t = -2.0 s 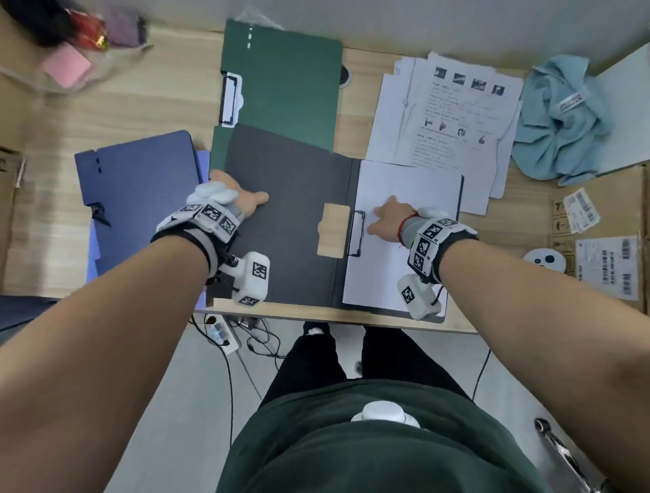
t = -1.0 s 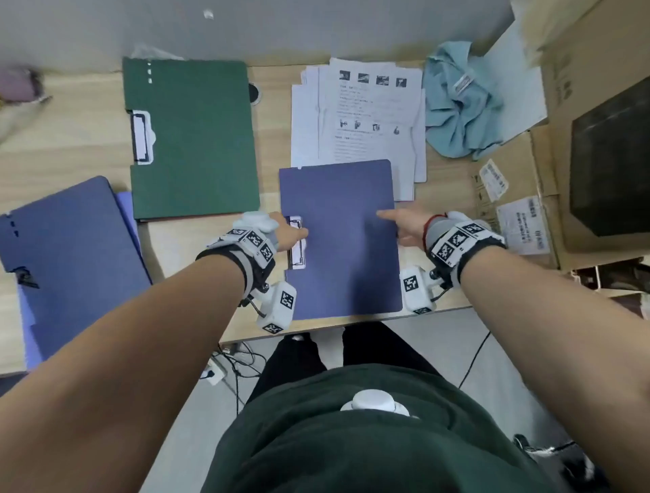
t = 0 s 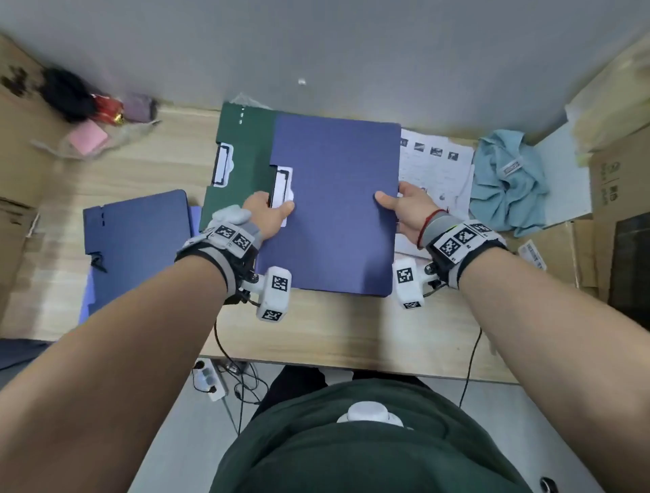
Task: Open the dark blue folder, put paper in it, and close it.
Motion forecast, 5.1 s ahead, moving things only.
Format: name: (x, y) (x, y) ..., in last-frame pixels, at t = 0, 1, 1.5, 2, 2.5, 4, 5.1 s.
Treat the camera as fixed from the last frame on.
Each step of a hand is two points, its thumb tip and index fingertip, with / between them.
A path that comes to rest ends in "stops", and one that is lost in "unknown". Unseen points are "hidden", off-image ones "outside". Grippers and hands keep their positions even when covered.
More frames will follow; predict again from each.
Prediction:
indigo clipboard folder with gray lining: (332, 204) (262, 166) (263, 167) (263, 158) stops
dark blue clipboard folder: (137, 244) (137, 244) (137, 244) (170, 266) (169, 264) (357, 265) (337, 282)
left hand: (289, 203)/(278, 212) (220, 217)/(204, 218) (216, 203)/(202, 209) (144, 254)/(109, 247) (138, 270)/(104, 284) (309, 266)/(303, 267) (277, 215)/(270, 195)
right hand: (376, 196)/(375, 188) (288, 198)/(298, 197) (286, 194)/(307, 189) (201, 244)/(204, 249) (167, 272)/(174, 269) (398, 286)/(396, 274) (333, 213)/(320, 239)

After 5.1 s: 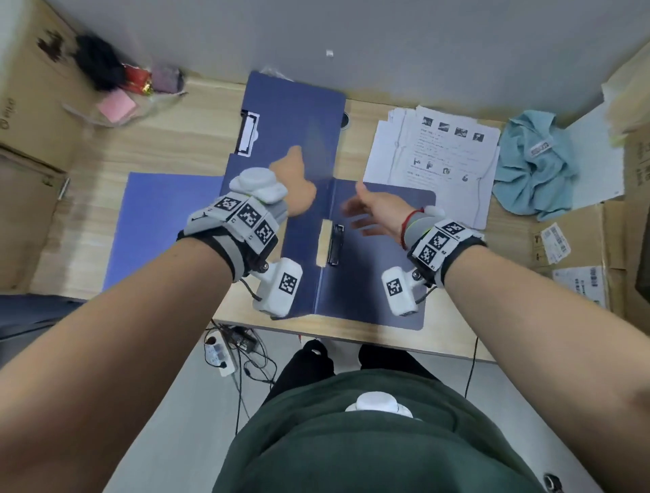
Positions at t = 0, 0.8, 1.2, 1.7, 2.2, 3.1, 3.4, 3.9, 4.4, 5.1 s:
dark blue clipboard folder: (355, 254) (375, 226) (356, 210) stops
stack of printed papers: (447, 163) (447, 163) (447, 163) (446, 164) (466, 120) (423, 125) (429, 120) (409, 217) (407, 263) (411, 245)
left hand: (301, 181)/(295, 162) (311, 173)/(310, 143) (396, 179)/(382, 160) (412, 179)/(395, 170) (409, 133)/(410, 125) (382, 117)/(378, 114) (374, 113)/(381, 105) (345, 195)/(351, 195) (342, 264)/(332, 264) (359, 255)/(346, 250)
right hand: (356, 183)/(342, 209) (411, 205)/(412, 212) (467, 194)/(485, 196) (460, 186)/(468, 191) (474, 153)/(481, 145) (445, 137)/(456, 121) (451, 142)/(460, 121) (429, 219)/(438, 222) (428, 266)/(439, 270) (429, 250)/(437, 253)

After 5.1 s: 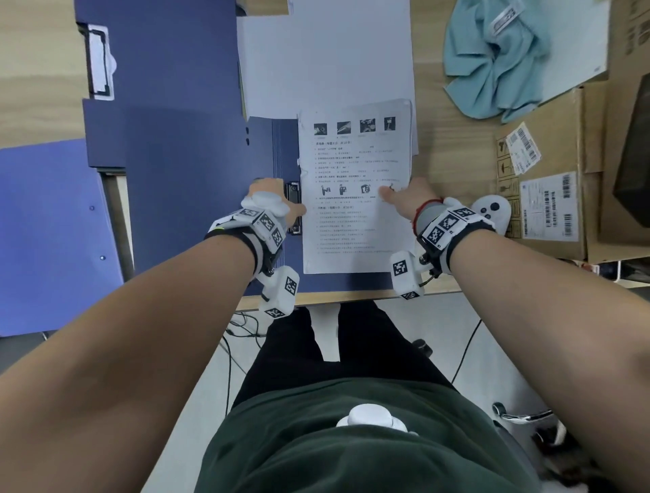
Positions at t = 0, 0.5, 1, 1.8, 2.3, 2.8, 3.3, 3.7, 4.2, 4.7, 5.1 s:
dark blue clipboard folder: (229, 183) (229, 183) (229, 183) (229, 183) (229, 183) (229, 183) (131, 232) (21, 301) (359, 211) (375, 206) (338, 143)
stack of printed papers: (355, 188) (354, 202) (344, 203) (342, 200) (346, 199) (314, 202) (314, 202) (314, 202) hidden hidden hidden
left hand: (299, 209)/(282, 206) (298, 205)/(288, 209) (294, 209)/(287, 210) (300, 204)/(288, 209) (307, 206)/(283, 214) (251, 192)/(219, 182) (167, 192)/(111, 185) (222, 115)/(183, 154) (327, 168)/(292, 186) (332, 202)/(288, 208) (285, 136)/(263, 129)
right hand: (381, 187)/(392, 187) (378, 198)/(387, 200) (371, 200)/(387, 201) (366, 196)/(392, 195) (366, 197)/(386, 201) (337, 174)/(339, 168) (285, 201)/(293, 198) (258, 128)/(265, 164) (407, 129)/(392, 159) (389, 178)/(400, 182) (375, 151)/(377, 154)

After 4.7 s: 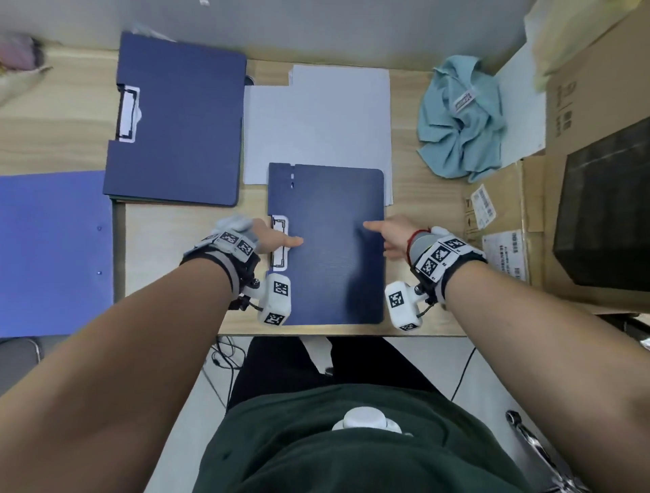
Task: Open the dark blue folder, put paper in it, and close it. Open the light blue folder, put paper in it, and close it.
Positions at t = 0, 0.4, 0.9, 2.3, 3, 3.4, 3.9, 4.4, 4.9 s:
dark blue clipboard folder: (327, 244) (299, 190) (151, 121) (173, 104) stops
light blue folder: (51, 254) (51, 254) (51, 254) (51, 254) (57, 251) (46, 217) (107, 99) (285, 200) (305, 244)
left hand: (308, 239)/(272, 242) (269, 180)/(253, 172) (153, 146)/(136, 155) (67, 146)/(58, 150) (35, 256)/outside (16, 213)/(13, 252) (135, 24)/(112, 92) (238, 164)/(229, 169) (265, 227)/(245, 228)
right hand: (362, 222)/(375, 227) (347, 198)/(352, 200) (253, 157)/(249, 156) (114, 155)/(123, 155) (77, 244)/(102, 226) (48, 220)/(54, 196) (95, 82)/(112, 82) (335, 203)/(344, 203) (348, 246)/(349, 246)

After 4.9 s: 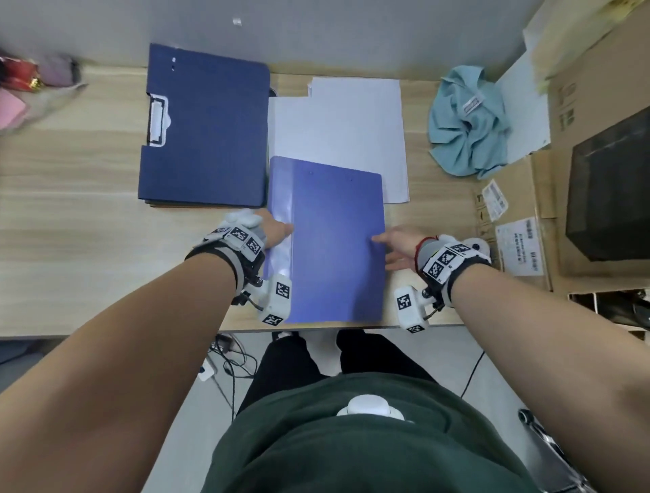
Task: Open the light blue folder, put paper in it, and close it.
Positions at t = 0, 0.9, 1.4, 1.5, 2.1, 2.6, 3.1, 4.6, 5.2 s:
light blue folder: (327, 242) (259, 243) (277, 262) (276, 259) (289, 265) stops
blank white paper: (320, 132) (320, 132) (320, 132) (320, 132) (320, 132) (295, 38) (299, 49) outside outside
left hand: (295, 224)/(273, 228) (183, 170)/(171, 149) (175, 209)/(149, 174) (156, 191)/(154, 156) (279, 181)/(289, 161) (291, 177)/(296, 168) (294, 178)/(298, 169) (289, 119)/(285, 107) (271, 128)/(268, 135)
right hand: (372, 240)/(371, 241) (286, 190)/(286, 211) (320, 230)/(333, 233) (322, 228)/(335, 229) (333, 151)/(348, 135) (338, 127)/(346, 103) (338, 142)/(346, 121) (368, 132)/(373, 127) (345, 158)/(345, 152)

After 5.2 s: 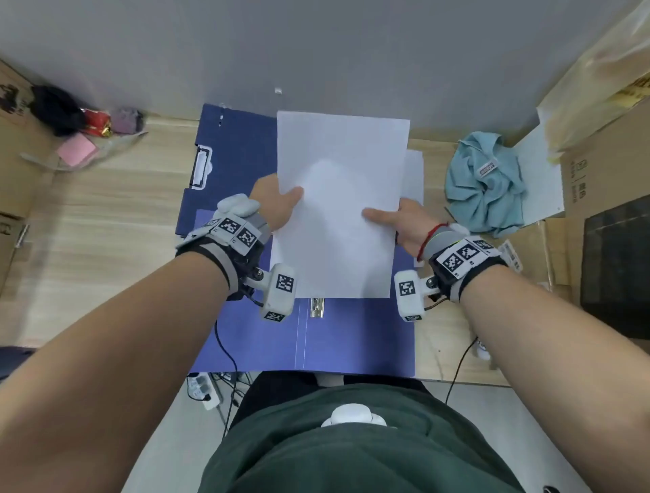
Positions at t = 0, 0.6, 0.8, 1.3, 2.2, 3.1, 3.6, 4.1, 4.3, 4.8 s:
blank white paper: (338, 205) (371, 276) (383, 290) (370, 293) (379, 292) (367, 293) stops
left hand: (299, 186)/(295, 190) (296, 269)/(297, 263) (301, 294)/(301, 285) (317, 315)/(302, 300) (309, 280)/(308, 269) (323, 289)/(315, 270) (313, 268)/(316, 282) (320, 312)/(307, 300) (324, 316)/(306, 301) (323, 317)/(307, 303)
right hand: (363, 214)/(364, 208) (391, 281)/(416, 289) (402, 293)/(429, 302) (391, 294)/(415, 298) (395, 296)/(422, 301) (389, 294)/(417, 293) (387, 293)/(415, 294) (388, 293)/(416, 292) stops

